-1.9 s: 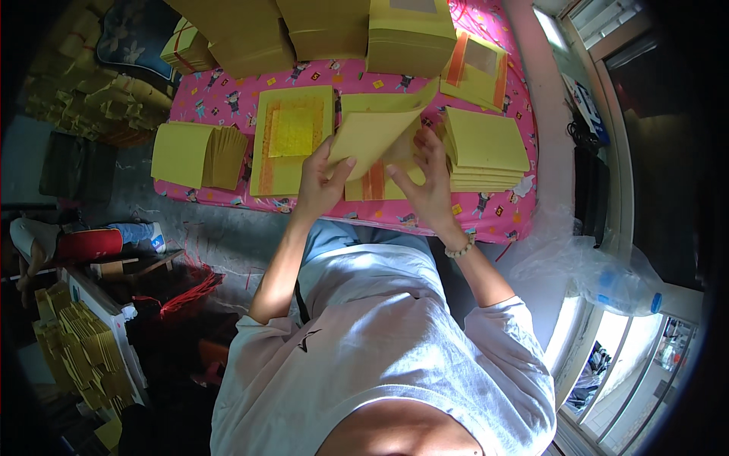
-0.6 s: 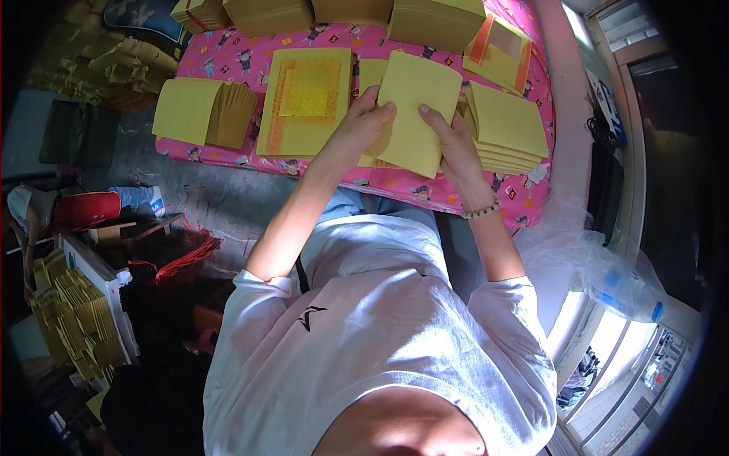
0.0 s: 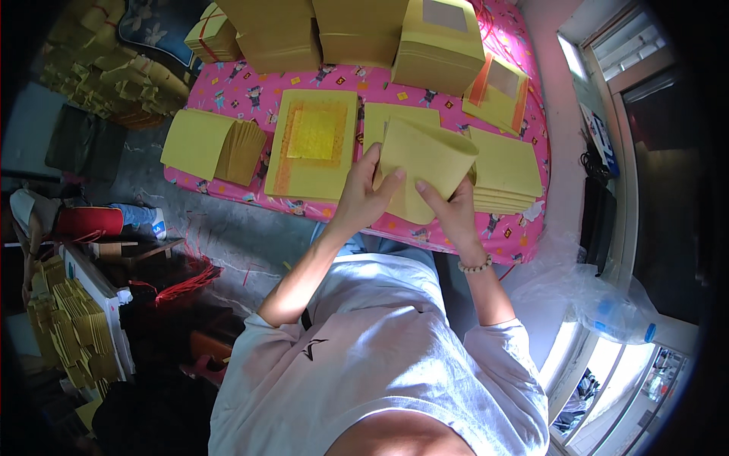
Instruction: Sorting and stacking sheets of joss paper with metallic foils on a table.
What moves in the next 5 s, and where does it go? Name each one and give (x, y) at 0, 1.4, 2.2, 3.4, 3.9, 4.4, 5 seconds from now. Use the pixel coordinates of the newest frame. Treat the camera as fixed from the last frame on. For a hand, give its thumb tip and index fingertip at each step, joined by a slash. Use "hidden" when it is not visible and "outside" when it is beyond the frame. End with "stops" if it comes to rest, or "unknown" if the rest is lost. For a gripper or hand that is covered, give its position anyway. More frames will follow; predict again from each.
first bunch of yellow silver-foil joss paper: (423, 166) (423, 166) (423, 173) (399, 176) (401, 171) stops
left hand: (403, 171)/(402, 153) (409, 159)/(403, 135) (404, 172)/(399, 146) (385, 169)/(386, 143) (390, 159)/(394, 146) (393, 159)/(396, 145) (392, 160)/(392, 135)
right hand: (420, 184)/(427, 161) (431, 162)/(429, 149) (425, 179)/(424, 165) (429, 160)/(423, 164) (414, 178)/(410, 176) (417, 195)/(409, 196) (424, 204)/(415, 206)

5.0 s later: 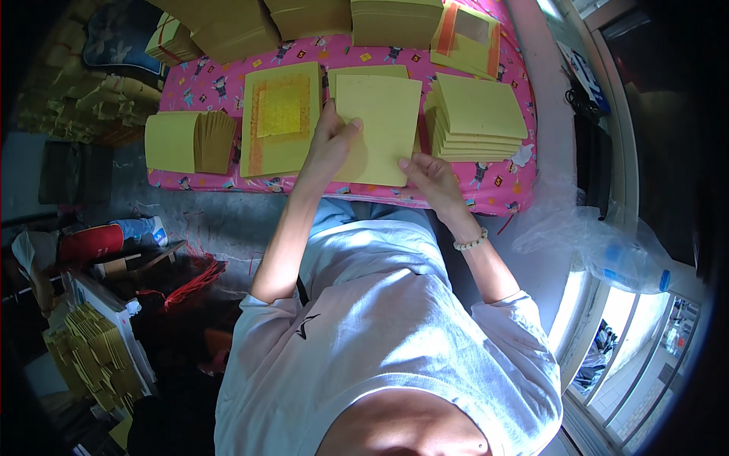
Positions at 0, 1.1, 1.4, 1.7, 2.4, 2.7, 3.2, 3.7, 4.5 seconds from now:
first bunch of yellow silver-foil joss paper: (376, 129) (407, 164) (403, 161) (398, 144) (495, 108) (494, 99) (489, 116) (484, 117) (481, 119)
left hand: (360, 121)/(357, 96) (373, 150)/(372, 117) (370, 146)/(372, 114) (367, 132)/(363, 100) (438, 99)/(427, 75) (456, 84)/(441, 63) (449, 105)/(437, 86) (447, 105)/(431, 86) (451, 104)/(434, 81)
right hand: (401, 161)/(394, 165) (433, 128)/(425, 139) (426, 137)/(421, 149) (406, 186)/(403, 196) (507, 116)/(512, 104) (513, 111)/(521, 104) (507, 125)/(514, 116) (505, 125)/(517, 117) (492, 112)/(502, 94)

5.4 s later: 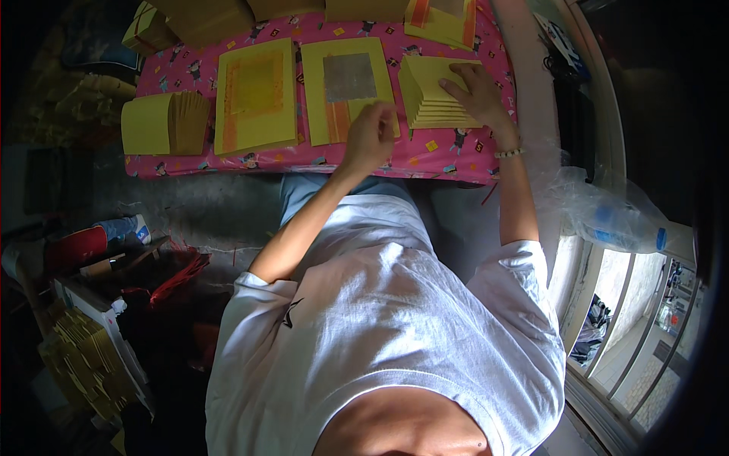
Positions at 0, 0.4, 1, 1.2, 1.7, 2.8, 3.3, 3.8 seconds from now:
left hand: (390, 127)/(393, 112) (414, 161)/(415, 133) (417, 159)/(414, 126) (416, 159)/(414, 126) (421, 151)/(420, 119) (345, 141)/(345, 123) (344, 133)/(342, 129) (347, 134)/(340, 129)

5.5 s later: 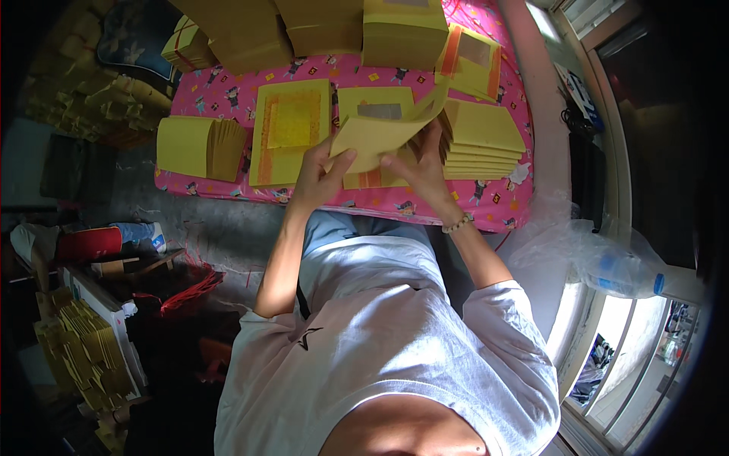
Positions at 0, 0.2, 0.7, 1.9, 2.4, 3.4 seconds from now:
left hand: (351, 150)/(354, 136) (357, 158)/(364, 146) (372, 149)/(364, 119) (375, 119)/(379, 111) (377, 134)/(375, 115) (363, 123)/(368, 109)
right hand: (382, 160)/(420, 112) (373, 173)/(387, 130) (380, 160)/(389, 131) (394, 127)/(391, 119) (395, 148)/(401, 124) (413, 90)/(405, 93)

